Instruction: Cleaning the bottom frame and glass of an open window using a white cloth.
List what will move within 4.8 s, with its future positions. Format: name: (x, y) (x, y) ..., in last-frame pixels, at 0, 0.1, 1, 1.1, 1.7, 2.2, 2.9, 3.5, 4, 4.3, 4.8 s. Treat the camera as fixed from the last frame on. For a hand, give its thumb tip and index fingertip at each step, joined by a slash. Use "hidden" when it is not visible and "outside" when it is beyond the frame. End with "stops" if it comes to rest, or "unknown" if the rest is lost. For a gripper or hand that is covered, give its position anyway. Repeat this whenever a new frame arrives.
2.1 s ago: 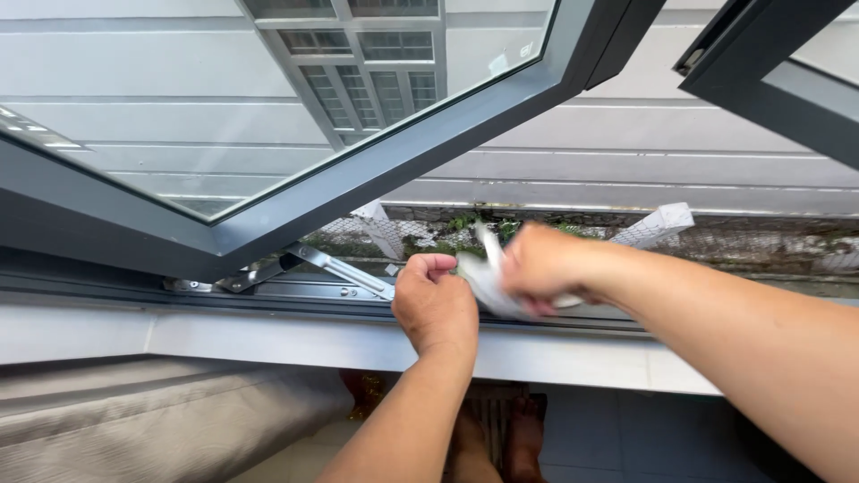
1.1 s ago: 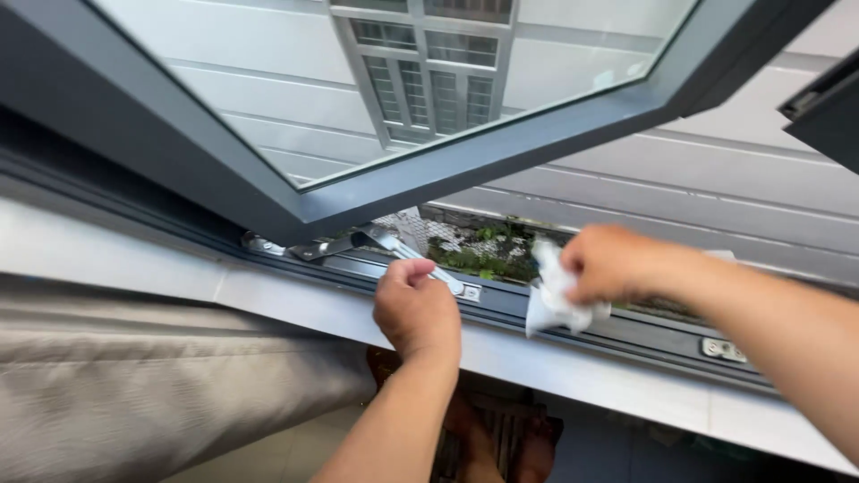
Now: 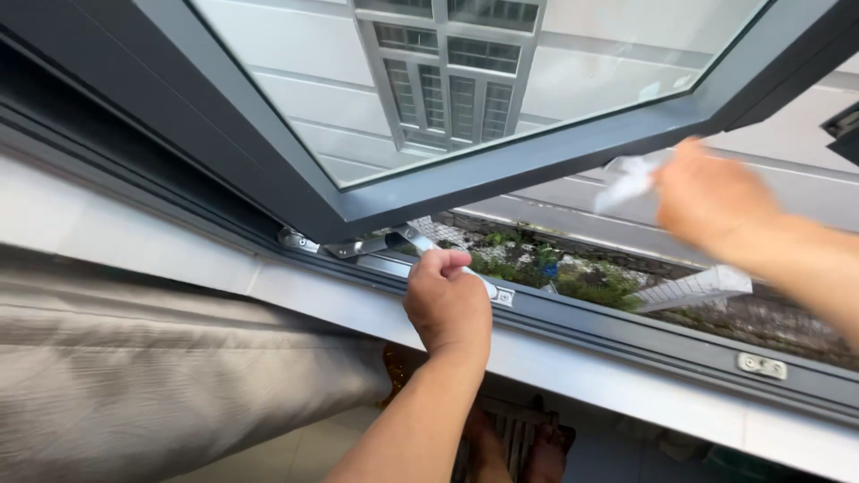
white cloth: (631, 181) (636, 178) (773, 388) (761, 398) (697, 293) (687, 358) (486, 259) (463, 280) (647, 209) (680, 378) (617, 361)
left hand: (449, 276)/(458, 264) (453, 276)/(462, 264) (517, 274)/(530, 265) (523, 273)/(537, 266) (486, 275)/(493, 263) (453, 289)/(459, 274) (418, 285)/(423, 271) (411, 282)/(417, 268) (427, 288)/(433, 272) (436, 284)/(446, 271) (428, 282)/(436, 270)
right hand: (660, 206)/(647, 196) (674, 191)/(653, 191) (806, 359)/(781, 354) (800, 374)/(788, 381) (722, 261)/(699, 270) (739, 369)/(705, 361) (530, 256)/(530, 265) (490, 296)/(466, 287) (683, 189)/(657, 175) (696, 339)/(683, 346) (587, 329)/(596, 335)

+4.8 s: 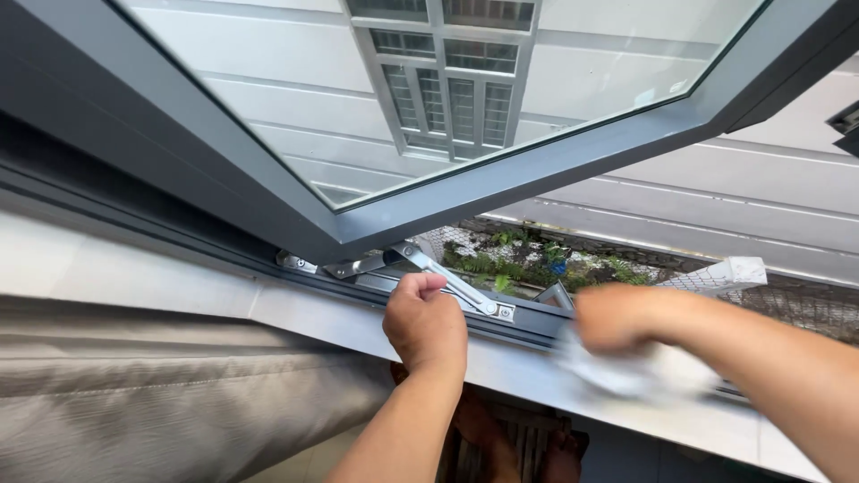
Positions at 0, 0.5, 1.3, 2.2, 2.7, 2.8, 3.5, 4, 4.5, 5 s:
white cloth: (628, 368) (644, 262) (528, 241) (324, 276) (341, 266) (340, 270) (492, 306) (761, 231) (816, 256) outside
left hand: (430, 298)/(438, 286) (413, 295)/(417, 282) (392, 298)/(397, 287) (294, 266)/(285, 256) (338, 296)/(316, 267) (328, 295)/(317, 272) (561, 337)/(542, 330) (750, 241)/(743, 223) (689, 344)/(674, 329) outside/(851, 280)
right hand: (595, 335)/(605, 341) (566, 299)/(568, 293) (521, 239)/(521, 228) (502, 236)/(490, 245) (520, 251)/(506, 255) (525, 254)/(511, 258) (635, 279)/(608, 277) (846, 226)/(824, 213) (821, 307)/(791, 299) outside

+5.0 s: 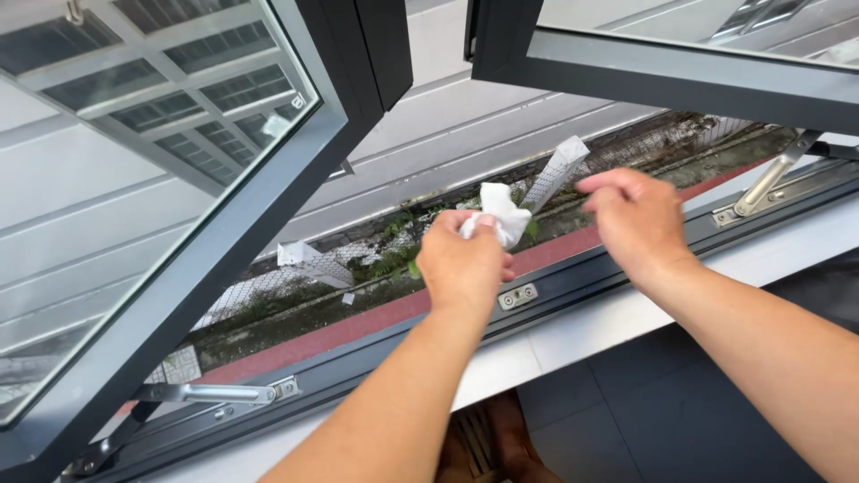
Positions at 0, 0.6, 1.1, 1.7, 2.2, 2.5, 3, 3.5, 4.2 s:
white cloth: (498, 216) (645, 214) (582, 175) (539, 195) (525, 293) (500, 230) (391, 222) (323, 358) (290, 357)
left hand: (487, 215)/(485, 219) (445, 229)/(466, 241) (349, 240)/(377, 240) (330, 264)/(361, 261) (287, 288)/(322, 285) (235, 313)/(272, 306) (206, 330)/(243, 318) (73, 432)/(99, 402) (42, 470)/(71, 436)
right hand: (589, 193)/(571, 184) (657, 210)/(658, 197) (589, 184)/(595, 174) (540, 203)/(545, 198) (555, 301)/(540, 288) (496, 240)/(495, 224) (387, 230)/(394, 215) (334, 371)/(339, 361) (290, 356)/(290, 352)

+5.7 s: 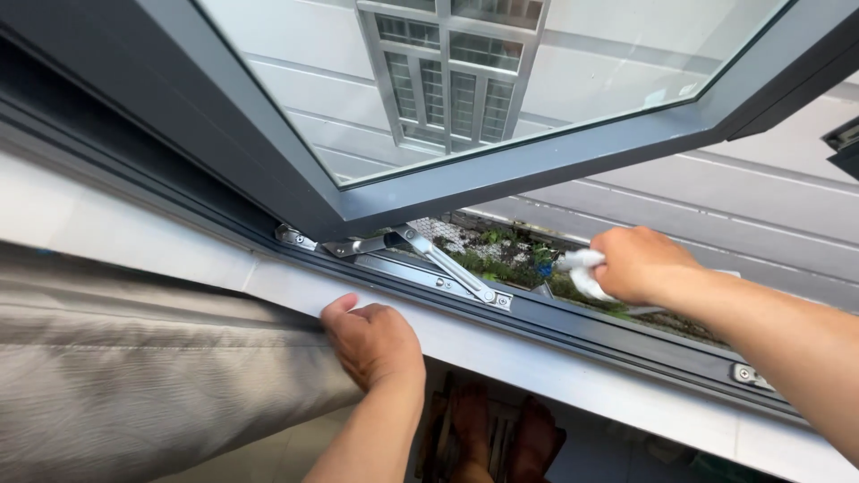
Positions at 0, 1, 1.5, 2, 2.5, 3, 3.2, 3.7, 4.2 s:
white cloth: (582, 270) (485, 286) (432, 243) (383, 246) (462, 272) (440, 273) (510, 289) (440, 238) (484, 240)
left hand: (362, 308)/(350, 299) (481, 292)/(473, 285) (423, 260)/(418, 243) (379, 239)/(368, 223) (454, 292)/(452, 281) (437, 286)/(427, 282) (500, 291)/(493, 284) (439, 249)/(427, 245) (481, 242)/(466, 239)
right hand: (597, 271)/(593, 264) (570, 373)/(565, 277) (566, 374)/(560, 279) (563, 374)/(557, 283) (560, 377)/(550, 287) stops

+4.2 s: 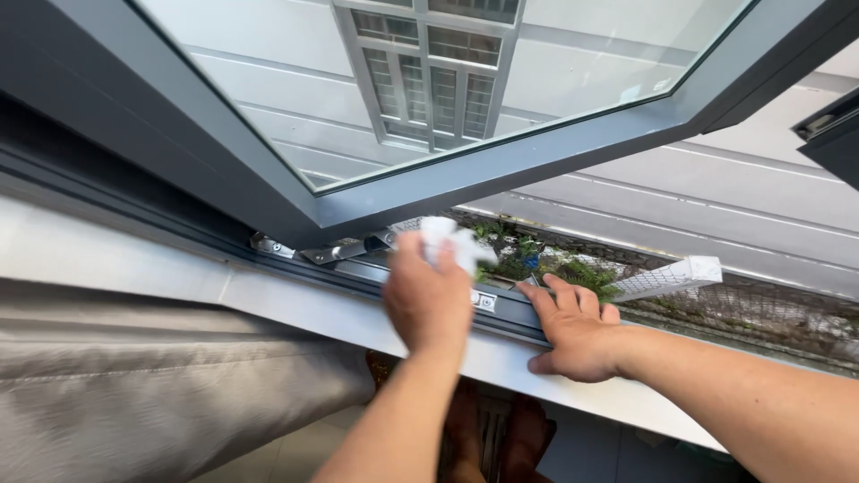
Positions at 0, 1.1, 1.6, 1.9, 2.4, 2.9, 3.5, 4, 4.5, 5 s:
white cloth: (452, 244) (416, 243) (415, 247) (456, 255) (381, 194) (358, 204) (444, 185) (559, 152) (648, 128) (686, 114)
left hand: (450, 247)/(434, 244) (404, 256)/(397, 242) (402, 254)/(395, 243) (449, 267)/(448, 251) (376, 201)/(377, 221) (354, 221)/(342, 215) (433, 219)/(424, 202) (542, 190)/(542, 194) (628, 160)/(623, 154) (661, 151)/(662, 142)
right hand: (532, 371)/(521, 286) (524, 369)/(512, 283) (526, 371)/(514, 285) (526, 371)/(515, 286) (530, 372)/(518, 287) (523, 374)/(513, 287) (550, 267)/(541, 256) (659, 136)/(724, 122) (690, 155)/(682, 134) (692, 163)/(657, 166)

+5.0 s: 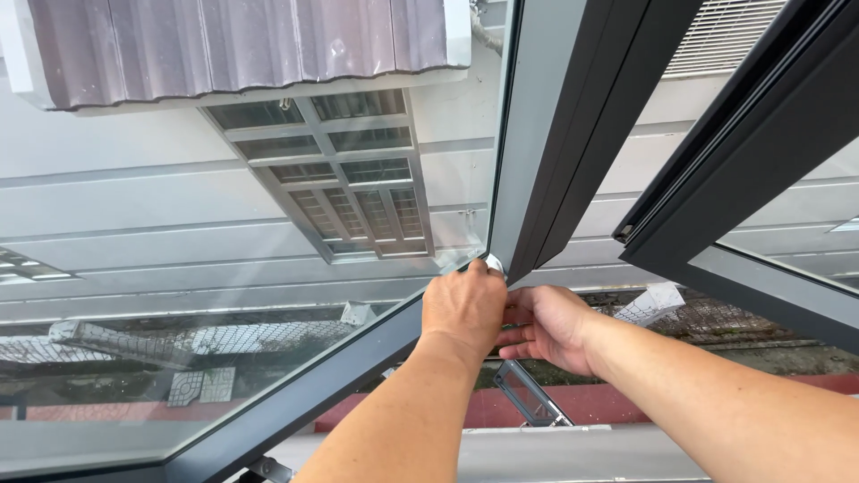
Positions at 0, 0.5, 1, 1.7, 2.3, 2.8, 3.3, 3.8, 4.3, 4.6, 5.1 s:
white cloth: (494, 264) (455, 295) (337, 372) (335, 380) (386, 332) (492, 267) (510, 344) (204, 448) (356, 350) (357, 357) (277, 404)
left hand: (483, 305)/(484, 292) (438, 337)/(442, 332) (342, 406)/(327, 407) (335, 415)/(322, 408) (393, 376)/(390, 364) (492, 304)/(486, 299) (492, 348)/(484, 347) (196, 453)/(186, 446) (360, 376)/(360, 371) (347, 389)/(349, 376) (279, 437)/(281, 429)
right hand: (514, 307)/(489, 313) (488, 312)/(490, 326) (464, 351)/(435, 306) (462, 371)/(464, 334) (513, 315)/(474, 283) (552, 356)/(532, 356) (535, 364)/(517, 365) (487, 377)/(468, 373) (496, 385)/(479, 383) (487, 387)/(472, 385) (461, 331)/(450, 336)

